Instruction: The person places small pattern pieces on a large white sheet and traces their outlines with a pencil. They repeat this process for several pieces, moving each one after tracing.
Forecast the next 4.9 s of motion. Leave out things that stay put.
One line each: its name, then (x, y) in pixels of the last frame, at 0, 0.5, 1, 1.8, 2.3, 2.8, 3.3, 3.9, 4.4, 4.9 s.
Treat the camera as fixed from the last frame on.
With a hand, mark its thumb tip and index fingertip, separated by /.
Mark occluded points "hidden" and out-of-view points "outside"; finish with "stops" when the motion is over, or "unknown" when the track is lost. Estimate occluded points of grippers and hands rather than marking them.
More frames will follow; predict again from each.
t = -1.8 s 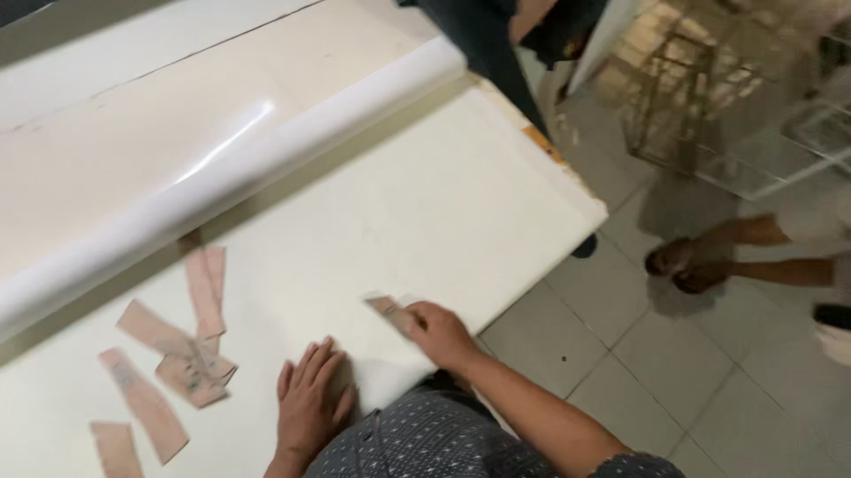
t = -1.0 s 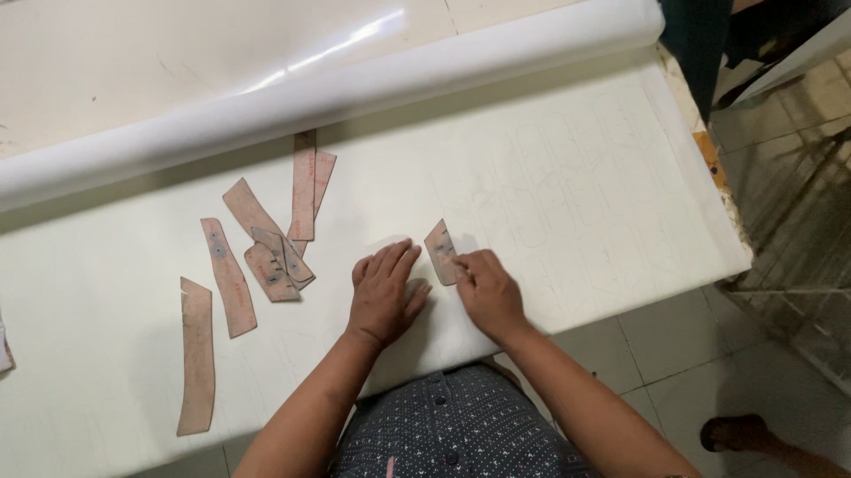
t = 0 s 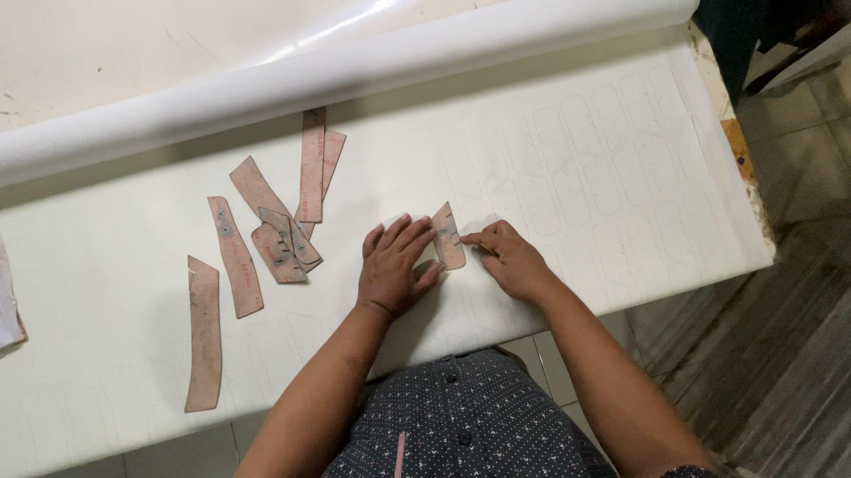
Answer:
short thin yellow pencil: hidden hidden hidden hidden hidden hidden (471, 194) (466, 190) (472, 200) (479, 220)
left hand: (437, 267)/(433, 229) (438, 268)/(433, 228) (437, 268)/(434, 229) (441, 267)/(435, 230) (441, 267)/(437, 231) (442, 269)/(441, 236) (459, 250)/(444, 221) (455, 262)/(449, 226) (450, 264)/(458, 235) (444, 264)/(457, 235)
right hand: (487, 258)/(463, 241) (485, 259)/(464, 239) (484, 257)/(468, 237) (477, 259)/(464, 241) (478, 262)/(464, 241) (476, 268)/(463, 241) (460, 195)/(461, 200) (452, 191)/(458, 192) (459, 204)/(462, 203) (469, 222)/(472, 220)

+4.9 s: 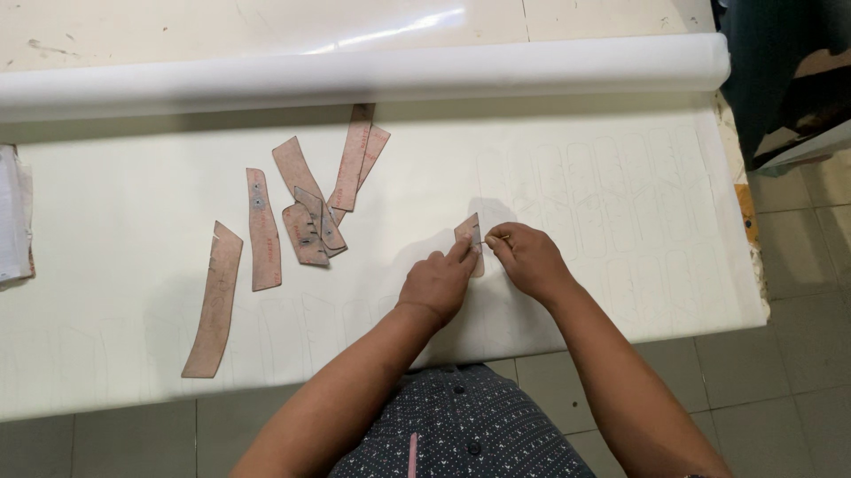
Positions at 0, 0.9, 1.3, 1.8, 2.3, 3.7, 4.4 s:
small slanted cardboard pattern piece: (471, 244) (472, 247) (473, 246) (473, 246) (472, 245) (471, 246) (437, 247)
short thin yellow pencil: (497, 238) (500, 257) (501, 264) (481, 279) (506, 248) (508, 231) (477, 265)
left hand: (456, 274)/(472, 249) (456, 269)/(468, 248) (458, 270)/(465, 262) (451, 264)/(463, 270) (468, 276)/(472, 261) (457, 273)/(463, 264) (424, 272)/(422, 234)
right hand: (489, 238)/(490, 237) (495, 259)/(494, 257) (496, 267)/(495, 264) (476, 280)/(476, 275) (492, 248)/(495, 248) (496, 227)/(490, 225) (474, 274)/(463, 248)

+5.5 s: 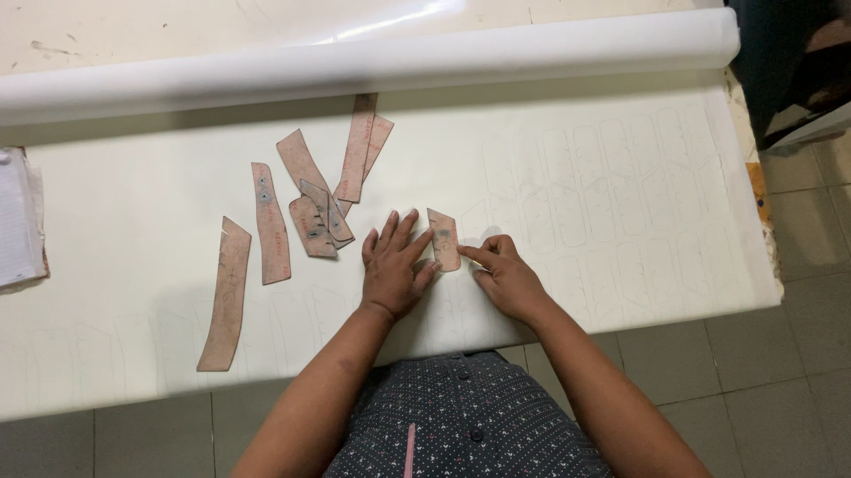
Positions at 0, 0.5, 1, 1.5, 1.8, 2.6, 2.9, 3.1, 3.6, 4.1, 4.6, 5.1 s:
short thin yellow pencil: (477, 266) (478, 267) (479, 264) (480, 262) (481, 260) (446, 243) (447, 242) (448, 232) (443, 218) (440, 206) (471, 211) (478, 263)
left hand: (438, 266)/(433, 231) (436, 269)/(434, 235) (438, 269)/(433, 234) (439, 266)/(433, 231) (445, 281)/(456, 256) (461, 293)/(450, 250) (460, 291)/(451, 249) (459, 288)/(449, 247) (457, 285)/(457, 262) (447, 270)/(460, 262) (442, 264)/(449, 260) (441, 262)/(443, 258)
right hand: (475, 272)/(460, 250) (476, 274)/(461, 251) (474, 278)/(460, 249) (475, 279)/(462, 249) (475, 266)/(467, 245) (441, 242)/(444, 242) (446, 240)/(447, 237) (447, 232)/(448, 228) (442, 218)/(445, 213) (437, 204)/(441, 200) (465, 211)/(469, 212) (474, 266)/(477, 263)

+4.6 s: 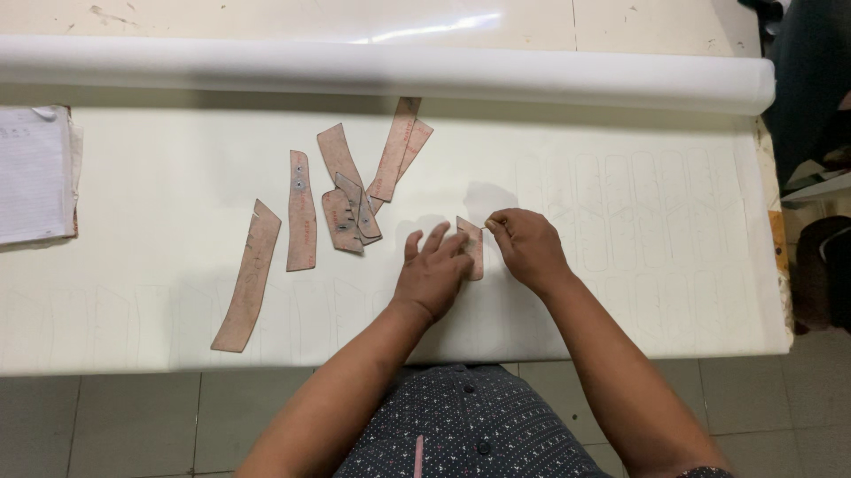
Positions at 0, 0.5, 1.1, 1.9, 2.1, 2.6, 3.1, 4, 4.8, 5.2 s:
small slanted cardboard pattern piece: (472, 248) (471, 251) (471, 245) (470, 250) (469, 250) (445, 249) (437, 250) stops
short thin yellow pencil: (495, 224) (497, 276) (470, 273) (495, 249) (506, 252) hidden hidden hidden hidden hidden
left hand: (458, 273)/(465, 270) (459, 270)/(460, 267) (457, 267)/(462, 264) (454, 265)/(455, 263) (454, 265)/(456, 259) (428, 255)/(433, 230) (421, 272)/(420, 239) stops
right hand: (490, 223)/(493, 225) (493, 278)/(496, 276) (467, 277)/(469, 273) (488, 248)/(489, 244) (498, 239)/(492, 243) (481, 269)/(467, 261) (465, 284)/(452, 256) (464, 288)/(453, 256) (458, 293)/(451, 258) (455, 295)/(451, 258)

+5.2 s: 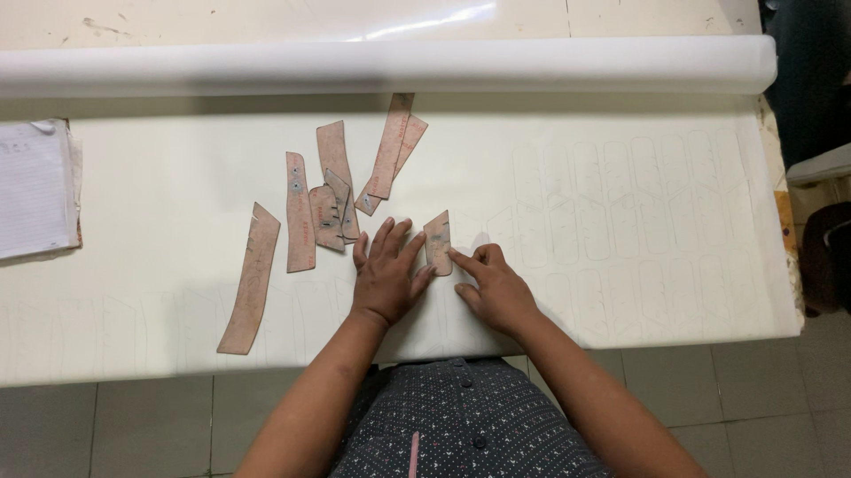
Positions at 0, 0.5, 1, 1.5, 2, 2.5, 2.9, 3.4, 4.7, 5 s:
short thin yellow pencil: hidden hidden hidden hidden (461, 204) (464, 218) (465, 237) (467, 244) (445, 257) (481, 251)
left hand: (429, 270)/(421, 236) (450, 280)/(437, 244) (449, 279)/(439, 260) (454, 278)/(448, 251) (444, 269)/(447, 254) (440, 266)/(448, 263) (434, 266)/(445, 261) (428, 262)/(444, 254) (419, 258)/(438, 256) (423, 289)/(432, 275)
right hand: (458, 290)/(452, 253) (441, 226)/(442, 225) (427, 243)/(429, 243) (432, 216)/(431, 216) (457, 205)/(458, 205) (459, 220)/(462, 216) (459, 241)/(459, 238) (468, 246)/(468, 243) (440, 262)/(443, 259) (477, 247)/(476, 244)

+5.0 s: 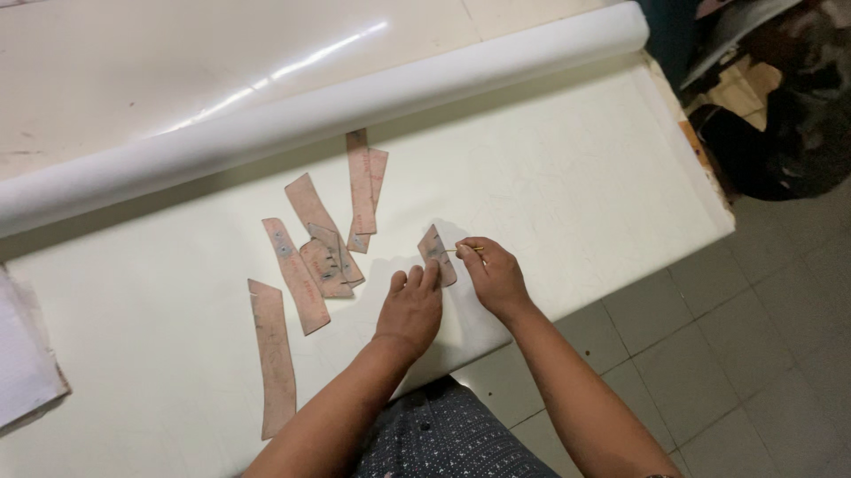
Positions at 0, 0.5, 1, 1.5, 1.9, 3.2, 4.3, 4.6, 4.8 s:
short thin yellow pencil: (469, 251) (451, 244) hidden hidden hidden hidden hidden hidden hidden
left hand: (426, 303)/(428, 288) (432, 306)/(435, 277) (348, 393)/(347, 362) outside outside outside outside outside outside
right hand: (465, 249)/(462, 246) (448, 244)/(446, 244) (406, 238)/(434, 224) (234, 306)/(250, 291) outside outside outside outside outside

